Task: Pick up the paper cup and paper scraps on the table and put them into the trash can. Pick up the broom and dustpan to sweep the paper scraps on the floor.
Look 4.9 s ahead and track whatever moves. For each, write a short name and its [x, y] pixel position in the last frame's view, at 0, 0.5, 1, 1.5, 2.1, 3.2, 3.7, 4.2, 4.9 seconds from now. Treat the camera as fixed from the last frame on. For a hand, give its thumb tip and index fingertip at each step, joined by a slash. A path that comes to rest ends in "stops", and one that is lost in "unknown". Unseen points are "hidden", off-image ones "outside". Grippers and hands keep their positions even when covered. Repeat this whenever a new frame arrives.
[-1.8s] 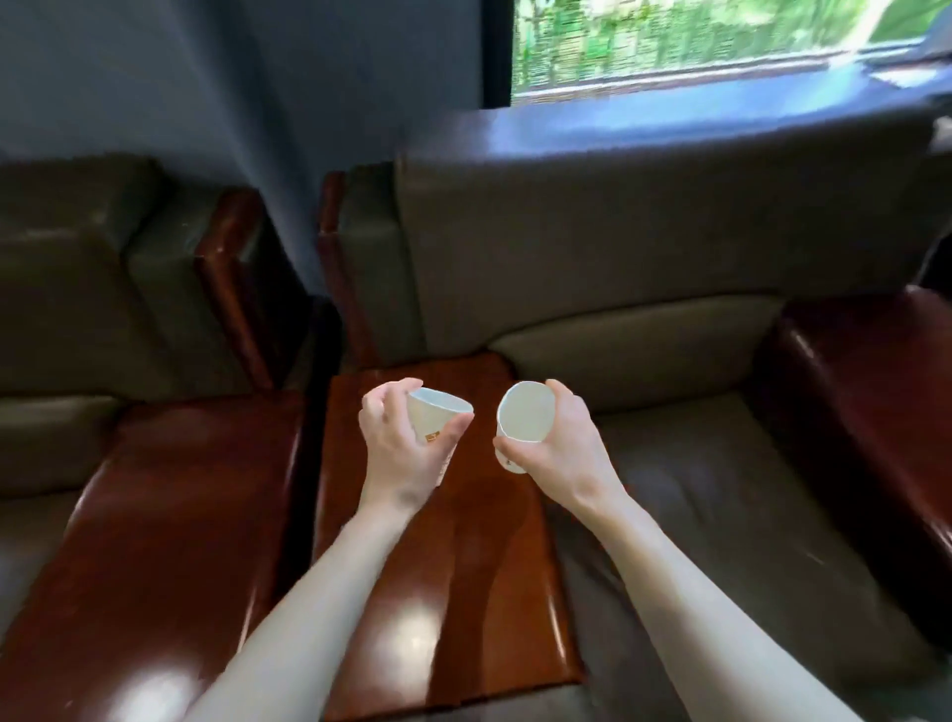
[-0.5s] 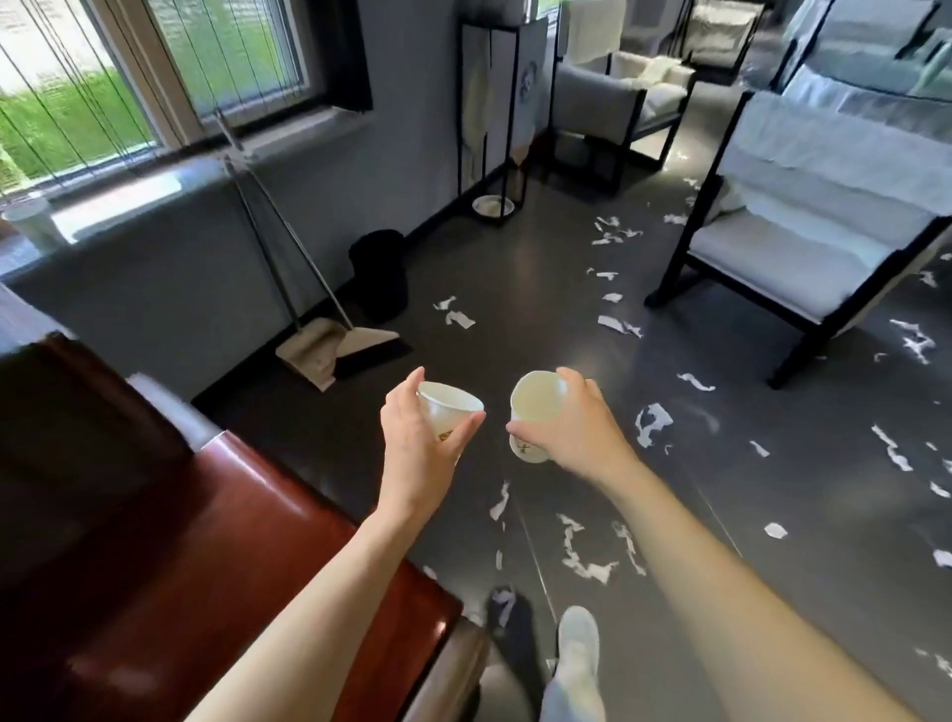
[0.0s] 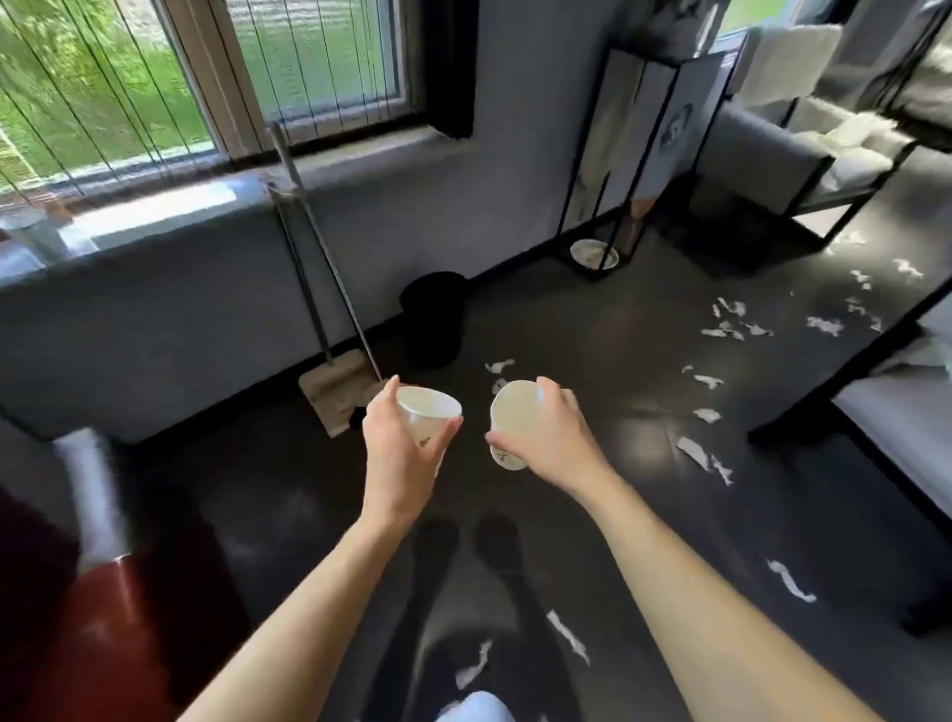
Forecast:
white paper cup: [427, 415] [429, 232] [428, 253] hidden hidden hidden hidden hidden hidden
white paper cup: [515, 418] [475, 224] [453, 238] hidden hidden hidden hidden hidden hidden
long-handled broom: [338, 283] [338, 283] [338, 283] [338, 283] [338, 283] [369, 278] [403, 272] [434, 318] [485, 366]
long-handled beige dustpan: [338, 387] [338, 387] [338, 387] [338, 387] [338, 387] [337, 384] [338, 395] [367, 423] [416, 420]
left hand: [456, 414]/[398, 372] [446, 229]/[404, 213] [442, 251]/[407, 247] [421, 280]/[409, 272] [370, 189]/[371, 155] [294, 188]/[291, 197] [315, 210]/[304, 206] [351, 242]/[346, 244] [391, 261]/[375, 259]
right hand: [486, 435]/[533, 383] [458, 230]/[485, 207] [443, 243]/[460, 227] [432, 270]/[441, 259] [373, 138]/[370, 134] [320, 141]/[321, 126] [382, 121]/[382, 110] [426, 184]/[435, 171] [444, 285]/[456, 282]

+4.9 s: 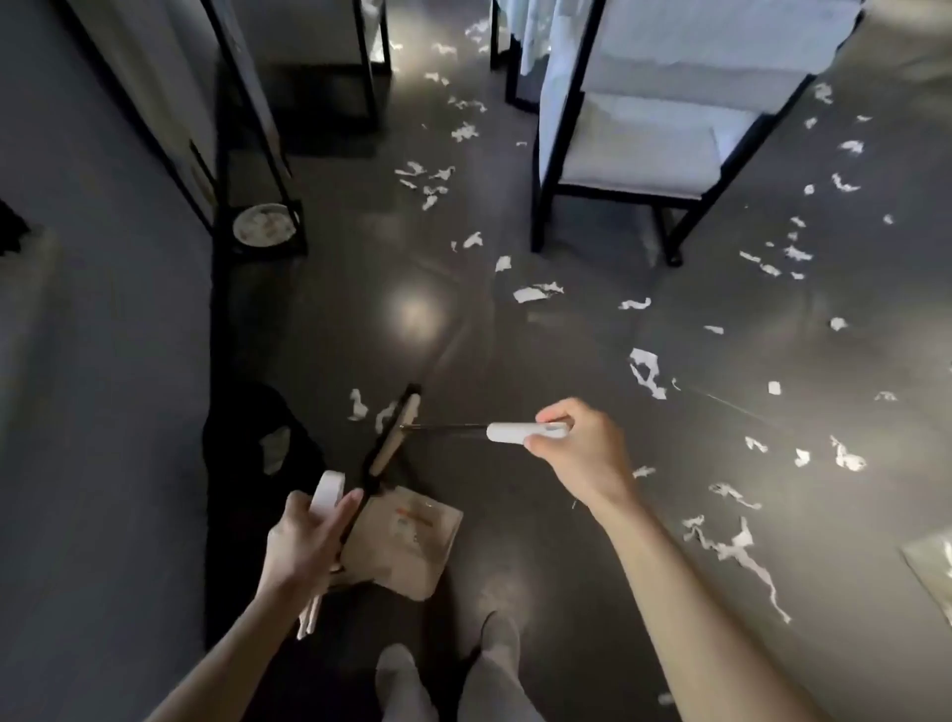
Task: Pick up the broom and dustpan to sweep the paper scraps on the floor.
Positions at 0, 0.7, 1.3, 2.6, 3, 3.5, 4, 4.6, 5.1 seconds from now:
long-handled broom: [454, 430] [474, 491] [609, 414] outside outside outside outside outside outside
long-handled beige dustpan: [399, 539] [418, 534] [593, 477] outside outside outside outside outside outside
left hand: [361, 493]/[325, 518] [407, 500]/[376, 516] [583, 438]/[545, 435] outside outside outside outside outside outside
right hand: [532, 439]/[534, 419] [542, 566]/[540, 567] [692, 560]/[709, 520] outside outside outside outside outside outside

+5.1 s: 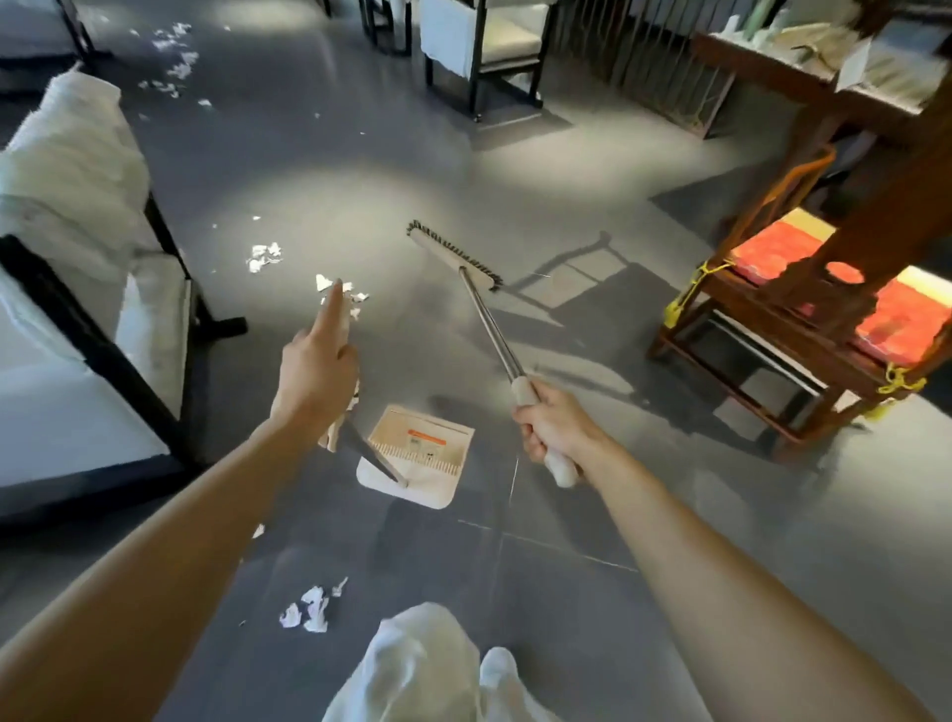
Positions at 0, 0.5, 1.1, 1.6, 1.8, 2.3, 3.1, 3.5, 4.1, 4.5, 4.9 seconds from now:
long-handled broom: [488, 320] [424, 127] [359, 14] outside outside outside outside outside outside outside outside
long-handled beige dustpan: [415, 456] [406, 207] [356, 72] [297, 23] [280, 7] outside outside outside outside outside outside
left hand: [337, 346]/[334, 277] [364, 147]/[350, 105] [317, 30]/[301, 3] outside outside outside outside outside outside outside outside
right hand: [515, 417]/[509, 400] [450, 181]/[447, 165] [382, 54]/[378, 42] [318, 13]/[316, 8] outside outside outside outside outside outside outside

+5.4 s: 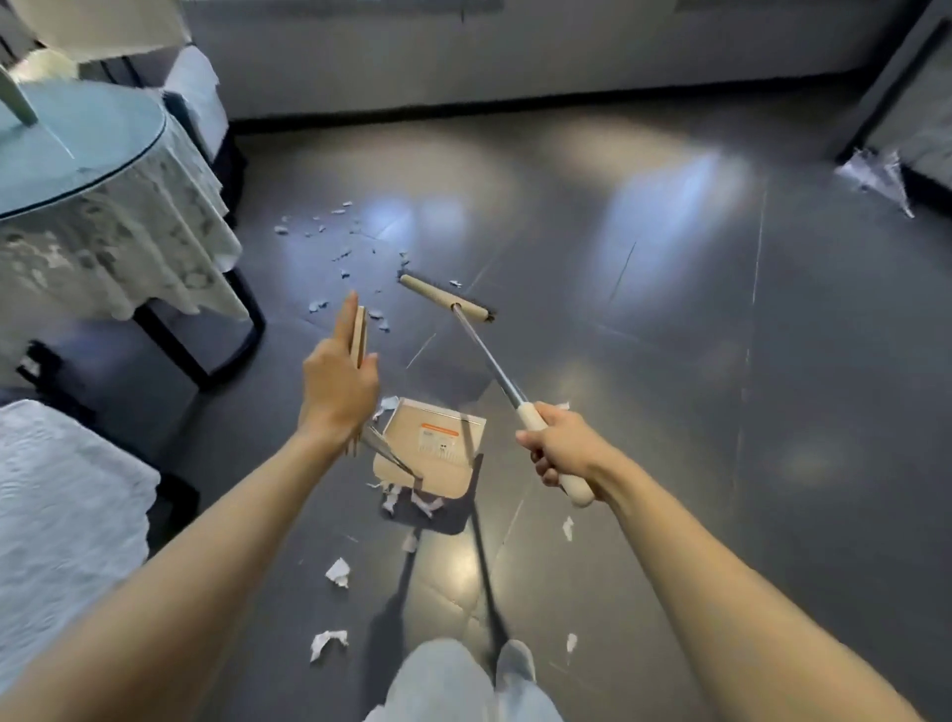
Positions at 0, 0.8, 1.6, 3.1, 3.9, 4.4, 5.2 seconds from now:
long-handled broom: [485, 353] [456, 96] [397, 53] [375, 77] [390, 87] [373, 70] [330, 92]
long-handled beige dustpan: [428, 448] [435, 131] [407, 79] [391, 68] [397, 78] [383, 73] [355, 69]
white paper scraps: [345, 246] [345, 246] [345, 246] [345, 246] [361, 83] [349, 67] [330, 99]
left hand: [368, 353]/[344, 287] [395, 87]/[375, 55] [378, 70]/[357, 53] [380, 72]/[362, 58] [371, 73]/[354, 63] [362, 71]/[344, 61] [334, 67]/[316, 57]
right hand: [521, 437]/[516, 429] [482, 127]/[480, 122] [424, 62]/[419, 67] [400, 76]/[400, 79] [412, 78]/[409, 87] [398, 60]/[392, 68] [352, 87]/[351, 93]

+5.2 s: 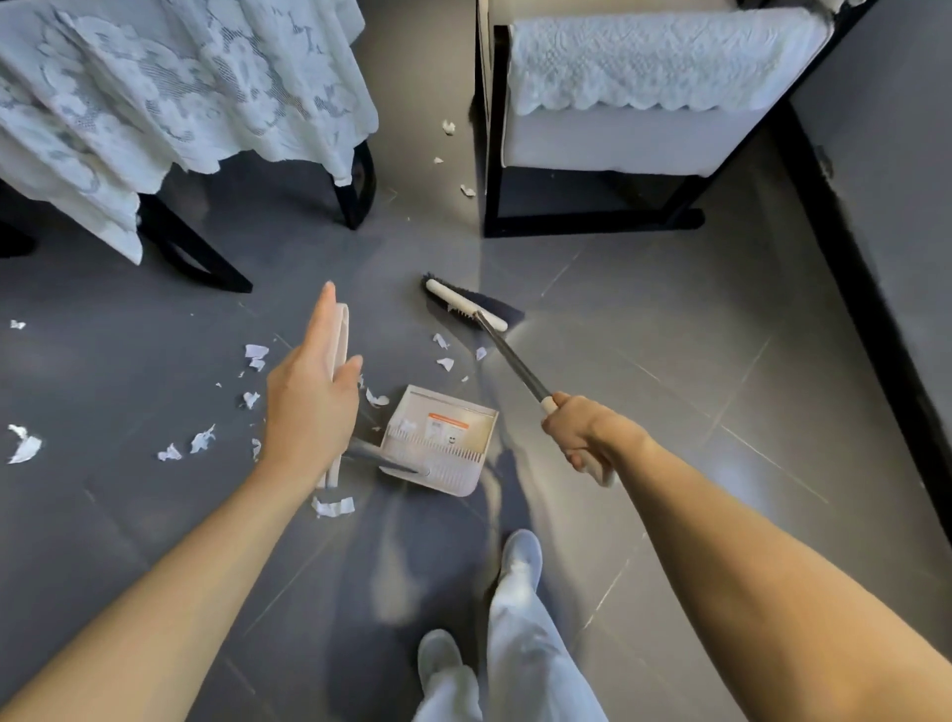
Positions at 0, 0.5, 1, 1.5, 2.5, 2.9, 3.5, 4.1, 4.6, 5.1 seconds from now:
long-handled broom: [509, 354] [513, 516] [508, 452] [404, 479] [182, 700] outside outside outside outside outside
long-handled beige dustpan: [437, 441] [419, 513] [419, 552] [305, 561] outside outside outside outside outside outside
white paper scraps: [445, 354] [434, 435] [416, 462] [352, 465] [289, 490] [250, 569] [119, 626] [34, 690] [65, 657] outside
left hand: [348, 354]/[322, 281] [346, 358]/[320, 283] [298, 428]/[258, 352] [135, 485]/[75, 411] outside outside outside outside outside outside
right hand: [563, 431]/[550, 426] [615, 607]/[603, 575] [564, 537]/[561, 505] [456, 554]/[451, 549] outside outside outside outside outside outside

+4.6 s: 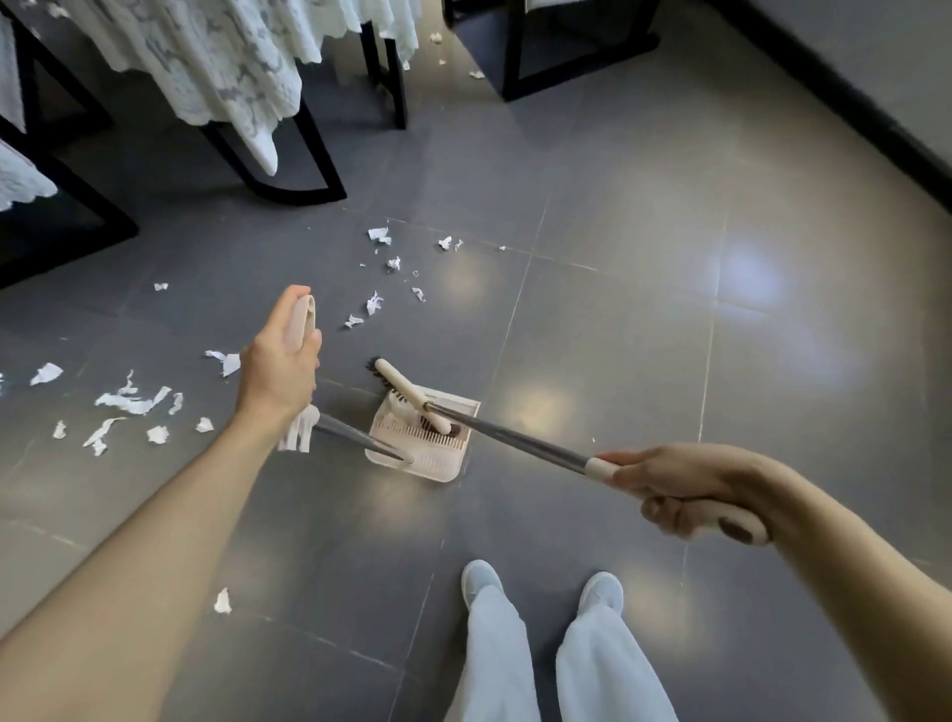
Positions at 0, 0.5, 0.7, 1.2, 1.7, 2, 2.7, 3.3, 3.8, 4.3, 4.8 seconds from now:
long-handled broom: [500, 433] [663, 494] [755, 563] [707, 626] [573, 344] [543, 236] [440, 157] [363, 117] [317, 147] [302, 155] [364, 172]
long-handled beige dustpan: [421, 439] [528, 535] [609, 592] [648, 617] [491, 434] [437, 337] [417, 191] [281, 204] [241, 200] [250, 195] [272, 218]
white paper scraps: [399, 408] [509, 514] [591, 561] [628, 578] [468, 413] [413, 320] [399, 177] [261, 188] [223, 187] [249, 186] [265, 209]
left hand: [306, 330]/[315, 294] [420, 434]/[433, 404] [515, 476]/[537, 443] [571, 461]/[595, 429] [366, 344]/[373, 308] [328, 264]/[333, 225] [325, 141]/[322, 103] [163, 164]/[155, 114] [136, 161]/[128, 127] [166, 122]/[161, 90] [203, 148]/[203, 114]
right hand: [591, 467]/[583, 478] [760, 593]/[744, 595] [818, 677]/[798, 669] [793, 719]/[762, 715] [627, 417]/[613, 423] [574, 295]/[567, 299] [478, 190]/[471, 199] [396, 155]/[393, 168] [356, 171]/[357, 176] [362, 160]/[357, 173] [398, 210]/[397, 220]

